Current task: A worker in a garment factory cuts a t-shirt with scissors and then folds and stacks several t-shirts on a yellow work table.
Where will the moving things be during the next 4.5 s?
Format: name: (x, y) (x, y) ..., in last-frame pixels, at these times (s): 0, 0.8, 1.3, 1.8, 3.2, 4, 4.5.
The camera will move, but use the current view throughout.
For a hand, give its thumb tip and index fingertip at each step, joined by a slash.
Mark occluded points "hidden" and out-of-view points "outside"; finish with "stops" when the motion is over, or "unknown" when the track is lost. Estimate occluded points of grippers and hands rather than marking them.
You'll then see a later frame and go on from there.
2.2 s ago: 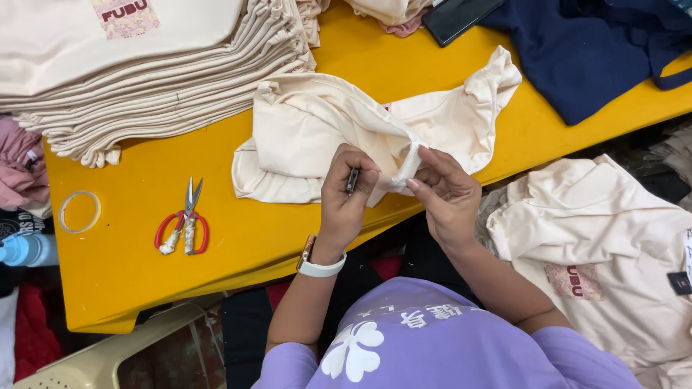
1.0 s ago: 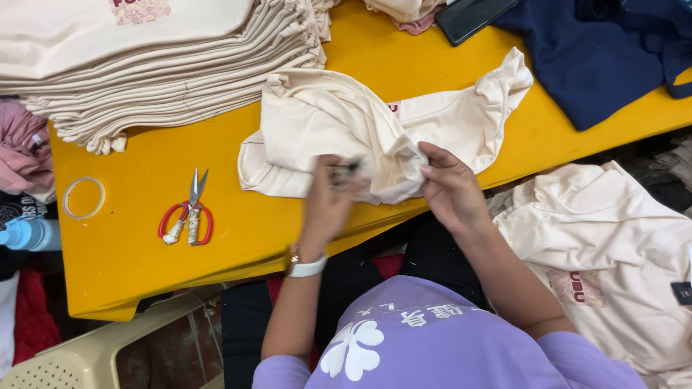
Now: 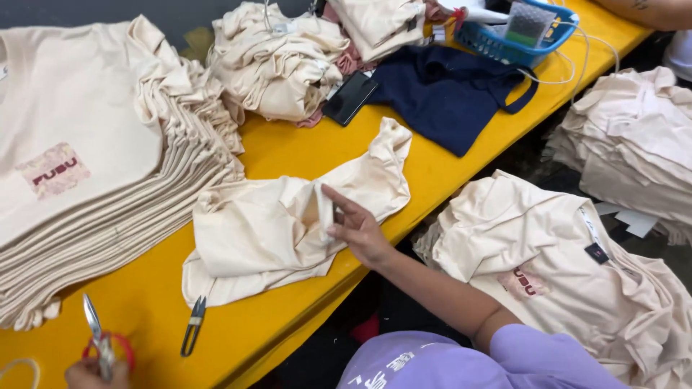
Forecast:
red-handled scissors: (102, 339) (308, 283) (308, 280) (310, 277) (314, 277) stops
left hand: (122, 362)/(101, 350) (336, 298)/(323, 284) (334, 297)/(326, 282) (336, 293)/(327, 279) (343, 292)/(335, 280) (347, 299)/(340, 287) (346, 295)/(340, 281)
right hand: (326, 236)/(326, 188) (339, 238)/(340, 188) (337, 241)/(338, 193) (337, 238)/(339, 195) (340, 237)/(339, 202) (352, 233)/(350, 208) (350, 239)/(347, 206)

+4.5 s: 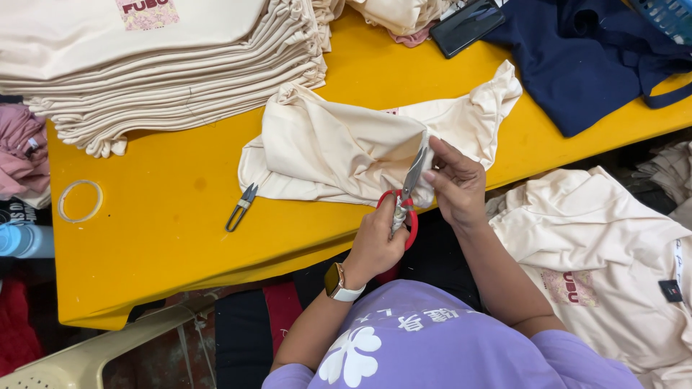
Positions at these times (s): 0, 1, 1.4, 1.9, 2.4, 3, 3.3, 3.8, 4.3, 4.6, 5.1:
red-handled scissors: (404, 200) (406, 199) (404, 201) (398, 202) (398, 201) (401, 196) (400, 202) (398, 202) (384, 211) (387, 202) (386, 202)
left hand: (402, 228)/(401, 212) (405, 230)/(401, 212) (403, 230)/(401, 213) (396, 230)/(391, 214) (395, 229)/(392, 210) (400, 225)/(398, 207) (397, 230)/(397, 213) (400, 230)/(398, 205) (384, 237)/(381, 220) (388, 229)/(384, 211) (388, 230)/(382, 212)
right hand: (425, 175)/(437, 139) (424, 183)/(434, 142) (427, 175)/(433, 144) (420, 176)/(432, 140) (417, 175)/(434, 136) (412, 181)/(430, 137) (421, 174)/(430, 144) (413, 178)/(420, 142) (402, 178)/(406, 138) stops

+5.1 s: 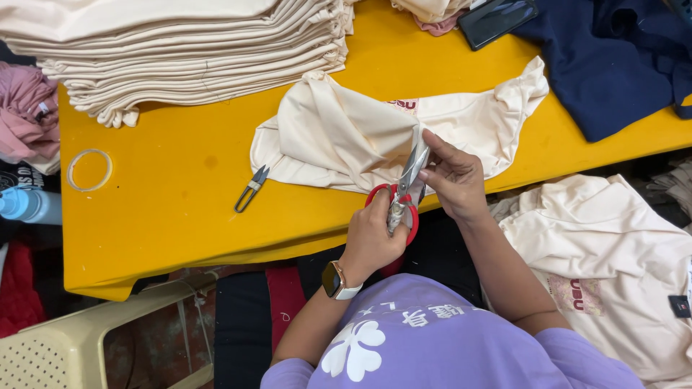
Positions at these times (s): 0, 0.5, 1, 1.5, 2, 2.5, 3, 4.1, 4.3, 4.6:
red-handled scissors: (401, 196) (401, 196) (402, 195) (402, 190) (400, 192) (400, 195) (395, 202) (390, 200) stops
right hand: (418, 175)/(428, 134) (421, 172)/(432, 138) (421, 167)/(429, 137) (412, 173)/(423, 131) (412, 174)/(421, 133) (411, 181)/(420, 142) (410, 177)/(415, 149) (408, 181)/(411, 151) (402, 184)/(406, 152) (395, 189)/(402, 150)

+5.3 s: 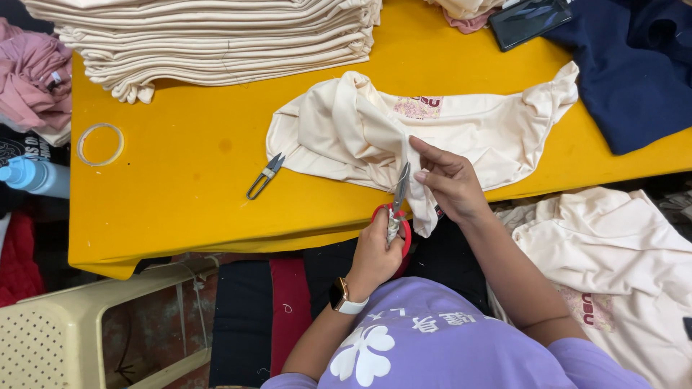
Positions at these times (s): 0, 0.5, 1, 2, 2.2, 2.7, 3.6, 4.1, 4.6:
red-handled scissors: (396, 212) (395, 204) (399, 202) (406, 202) (407, 207) (411, 207) (408, 205) stops
left hand: (395, 237)/(397, 225) (394, 230)/(393, 216) (398, 230)/(396, 215) (405, 229)/(404, 209) (406, 234)/(403, 217) (411, 235)/(408, 217) (408, 234)/(403, 214) (403, 232)/(401, 214) (401, 230)/(399, 215)
right hand: (415, 176)/(413, 140) (410, 177)/(417, 136) (417, 175)/(425, 140) (423, 181)/(432, 142) (430, 177)/(437, 147) (430, 183)/(440, 151) (424, 183)/(436, 148) (426, 176)/(437, 144) (425, 176)/(435, 146)

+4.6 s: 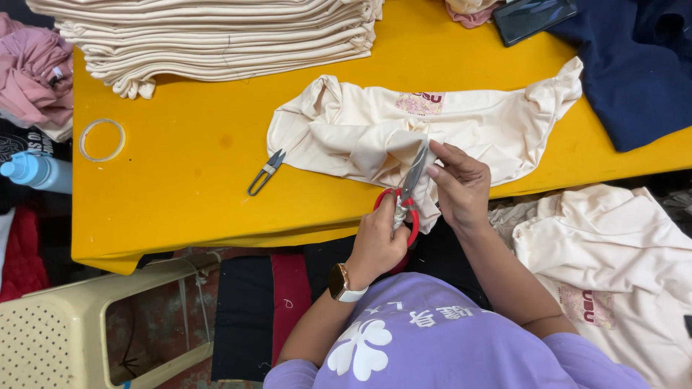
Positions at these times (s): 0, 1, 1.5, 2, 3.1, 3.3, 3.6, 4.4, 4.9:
red-handled scissors: (404, 200) (412, 196) (413, 193) (354, 162) (400, 200) (389, 200) (390, 208) (410, 208) (413, 197)
left hand: (402, 227)/(400, 212) (416, 222)/(409, 205) (415, 220)/(413, 198) (380, 179)/(357, 160) (410, 215)/(400, 205) (412, 213)/(397, 205) (410, 224)/(397, 211) (406, 229)/(404, 214) (413, 222)/(411, 196)
right hand: (426, 172)/(437, 142) (424, 176)/(438, 138) (419, 180)/(438, 137) (436, 175)/(438, 157) (442, 176)/(454, 169) (443, 176)/(446, 159) (437, 180)/(451, 141) (433, 182)/(457, 139) (436, 174)/(455, 136)

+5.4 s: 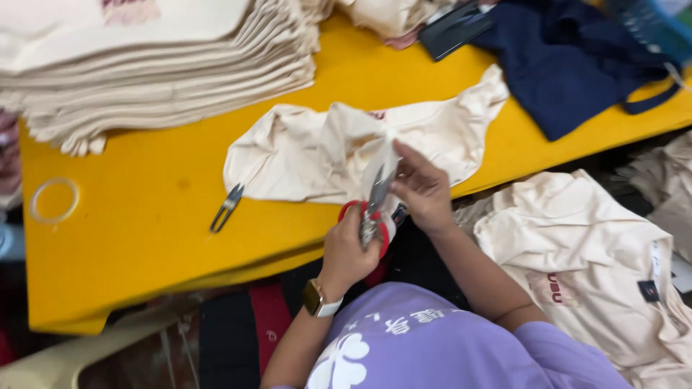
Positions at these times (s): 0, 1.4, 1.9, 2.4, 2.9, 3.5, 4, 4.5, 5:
cream t-shirt: (362, 148) (360, 150) (360, 149) (359, 149) (358, 150) (357, 149) (386, 153) (340, 184) (398, 98)
red-handled scissors: (372, 213) (373, 210) (375, 206) (375, 200) (373, 201) (363, 204) (254, 124) (152, 208) (319, 196)
left hand: (380, 235)/(368, 212) (377, 237)/(372, 216) (378, 234)/(374, 214) (379, 227)/(375, 201) (376, 232)/(375, 205) (369, 222)/(375, 200) (290, 144)/(270, 123) (122, 203)/(106, 187) (337, 190)/(328, 171)
right hand: (387, 185)/(399, 141) (385, 190)/(400, 143) (383, 196)/(397, 147) (385, 197)/(396, 152) (389, 193)/(390, 167) (385, 196)/(384, 168) (365, 234)/(385, 180) (499, 54)/(494, 42) (376, 148)/(374, 151)

